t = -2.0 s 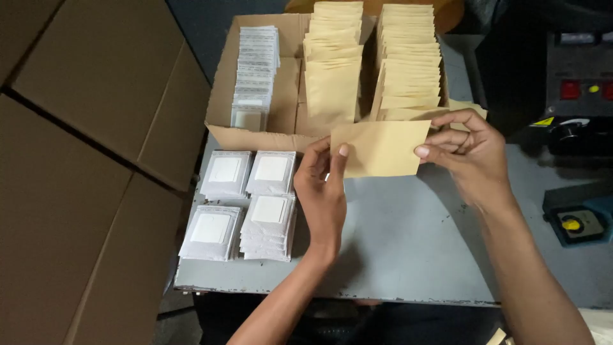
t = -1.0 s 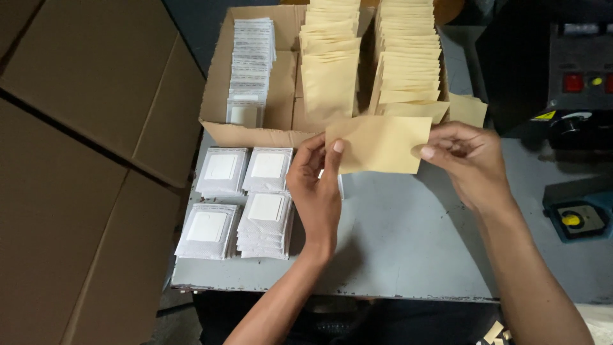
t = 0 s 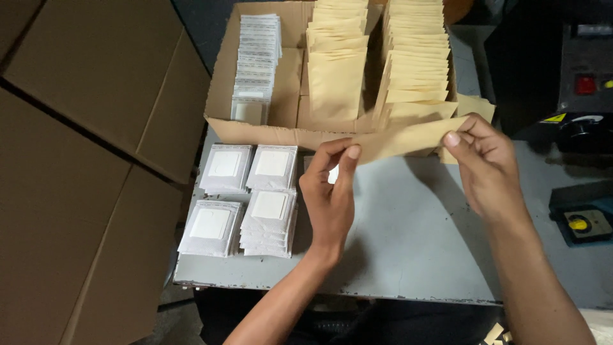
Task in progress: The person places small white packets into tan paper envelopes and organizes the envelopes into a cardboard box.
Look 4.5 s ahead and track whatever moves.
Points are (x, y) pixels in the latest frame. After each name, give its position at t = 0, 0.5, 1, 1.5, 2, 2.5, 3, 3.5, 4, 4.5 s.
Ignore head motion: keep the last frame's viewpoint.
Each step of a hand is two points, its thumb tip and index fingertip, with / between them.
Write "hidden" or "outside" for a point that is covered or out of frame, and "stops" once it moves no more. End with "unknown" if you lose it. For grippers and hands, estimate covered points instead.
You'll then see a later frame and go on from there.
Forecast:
tan paper envelope: (406, 139) (402, 144) (402, 148) (421, 131) (415, 144) (403, 149) (413, 132) (375, 147) (340, 154) (302, 152)
small white packet: (332, 173) (332, 173) (332, 173) (332, 173) (332, 173) (332, 173) (332, 173) (332, 173) (332, 173) (330, 186)
left hand: (354, 151)/(358, 150) (350, 148)/(347, 138) (357, 147)/(360, 134) (366, 152)/(362, 138) (342, 144)/(345, 141) (356, 150)/(357, 148) (346, 144)/(349, 139) (366, 183)/(317, 108) (366, 164)/(291, 110) (314, 163)/(244, 123)
right hand: (449, 135)/(443, 135) (445, 149)/(426, 134) (447, 138)/(432, 141) (467, 126)/(448, 117) (449, 142)/(445, 142) (440, 150)/(428, 130) (448, 153)/(441, 117) (382, 208)/(391, 159) (374, 205)/(376, 190) (333, 212)/(319, 186)

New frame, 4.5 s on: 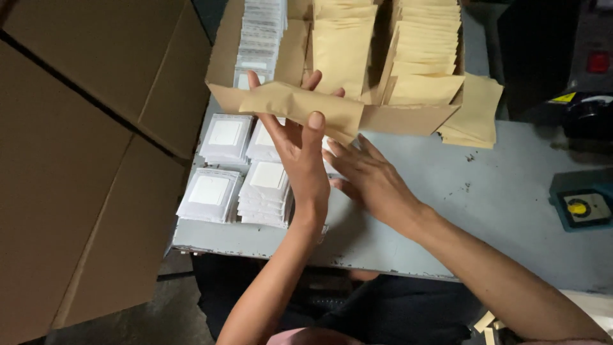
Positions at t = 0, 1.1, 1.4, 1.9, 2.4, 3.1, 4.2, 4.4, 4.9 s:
tan paper envelope: (305, 107) (295, 108) (320, 116) (320, 116) (334, 124) (336, 127) (360, 106) (356, 105) (387, 155)
small white packet: (331, 156) (412, 105) (404, 133) (394, 130) (393, 141) hidden hidden hidden hidden
left hand: (316, 113)/(248, 77) (302, 112)/(243, 112) (329, 116)/(280, 88) (330, 118)/(279, 94) (350, 127)/(300, 101) (346, 129)/(304, 103) (331, 117)/(337, 116) (325, 118)/(333, 115) (394, 162)/(403, 161)
right hand: (333, 182)/(321, 153) (409, 122)/(438, 96) (402, 132)/(413, 128) (393, 129)/(406, 127) (386, 138)/(397, 137) (386, 154)/(397, 141) (370, 148)/(372, 160) (373, 144)/(371, 166) (393, 146)/(386, 120)

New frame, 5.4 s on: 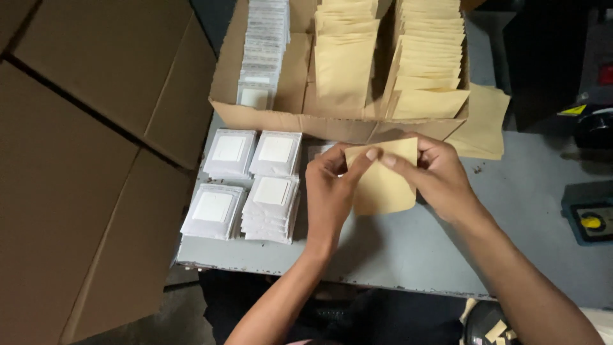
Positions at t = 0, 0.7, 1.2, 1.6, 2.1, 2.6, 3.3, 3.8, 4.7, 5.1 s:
tan paper envelope: (383, 176) (390, 168) (373, 120) (386, 112) (404, 155) (402, 159) (337, 76) (335, 87) (336, 84) (340, 83)
left hand: (371, 155)/(364, 164) (403, 168)/(382, 155) (374, 152)/(350, 122) (373, 160)/(343, 103) (385, 165)/(381, 159) (369, 169)/(366, 159) (284, 83)/(300, 75) (284, 92)/(285, 83) (285, 75)/(290, 74) (303, 134)/(305, 104)
right hand: (383, 161)/(389, 159) (413, 135)/(400, 138) (393, 155)/(386, 149) (414, 144)/(398, 131) (415, 150)/(416, 157) (432, 144)/(442, 140) (360, 65)/(363, 58) (352, 77)/(356, 71) (363, 74)/(368, 61) (330, 184)/(326, 171)

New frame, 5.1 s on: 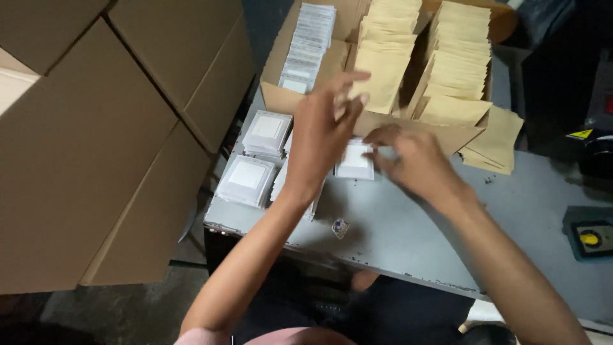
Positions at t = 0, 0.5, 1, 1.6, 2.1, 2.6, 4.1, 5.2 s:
tan paper envelope: (493, 138) (493, 138) (493, 138) (493, 138) (493, 138) (504, 120) (404, 109) (411, 106)
left hand: (362, 97)/(368, 72) (386, 134)/(398, 114) (388, 133)/(395, 116) (398, 142)/(406, 115) (411, 161)/(413, 118) (410, 166)/(412, 121) (363, 123)/(359, 110) (382, 125)/(374, 127)
right hand: (367, 154)/(365, 142) (369, 180)/(369, 160) (368, 175)/(375, 160) (509, 88)/(495, 123) (493, 120)/(501, 148) (475, 144)/(503, 147) (431, 126)/(434, 120) (433, 122)/(449, 97)

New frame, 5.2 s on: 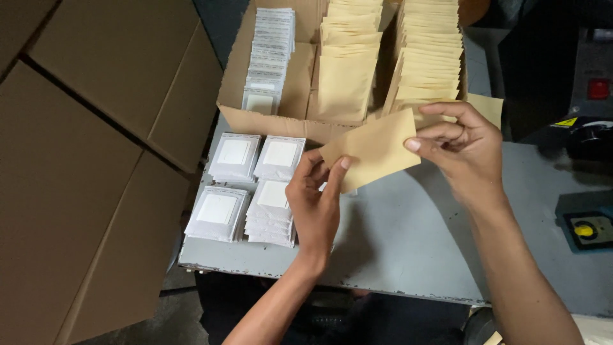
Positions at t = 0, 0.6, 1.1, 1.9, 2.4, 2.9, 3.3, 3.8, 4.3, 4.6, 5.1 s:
tan paper envelope: (371, 151) (375, 151) (378, 154) (374, 152) (365, 164) (371, 158) (379, 158) (381, 161) (436, 126) (406, 148) (408, 145)
left hand: (347, 158)/(341, 159) (351, 162)/(345, 161) (352, 161)/(348, 160) (348, 164)/(341, 156) (364, 168)/(352, 163) (360, 168)/(346, 158) (339, 165)/(343, 161) (339, 166)/(344, 161) (339, 160)/(335, 149) (360, 175)/(343, 153) (365, 178)/(354, 160)
right hand: (406, 143)/(421, 113) (414, 140)/(436, 114) (409, 147)/(423, 132) (400, 148)/(407, 144) (394, 162)/(398, 161) (403, 156)/(399, 158) (408, 162)/(397, 156) (413, 151)/(409, 164) (476, 111)/(472, 125) (431, 133)/(440, 153) (438, 131)/(435, 142)

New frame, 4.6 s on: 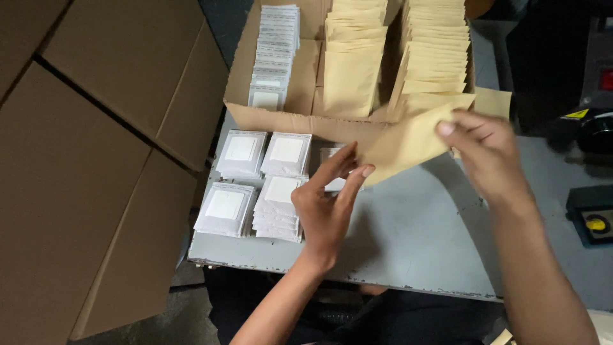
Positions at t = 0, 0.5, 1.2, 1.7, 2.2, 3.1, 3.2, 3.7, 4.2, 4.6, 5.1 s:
tan paper envelope: (414, 139) (416, 136) (334, 154) (313, 155) (300, 154) (298, 150) (302, 152) (313, 154) (322, 155) (336, 156) (324, 162)
small white packet: (337, 167) (337, 167) (337, 167) (337, 167) (339, 176) (400, 149) (397, 158) (379, 162) (374, 163) hidden hidden
left hand: (368, 168)/(351, 147) (373, 171)/(362, 154) (357, 184)/(291, 112) (337, 171)/(265, 123) (324, 166)/(250, 134) (311, 154)/(261, 135) (312, 158)/(263, 136) (327, 164)/(277, 133) (335, 159)/(288, 142) (353, 163)/(300, 139) (328, 178)/(302, 131)
right hand: (439, 127)/(448, 146) (446, 124)/(443, 135) (356, 193)/(354, 166) (382, 175)/(378, 167) (348, 191)/(341, 179) (392, 153)/(411, 142) (389, 159)/(407, 149) (373, 160)/(384, 160) (375, 155)/(378, 150) (380, 159)/(380, 163) (355, 202)/(397, 130)

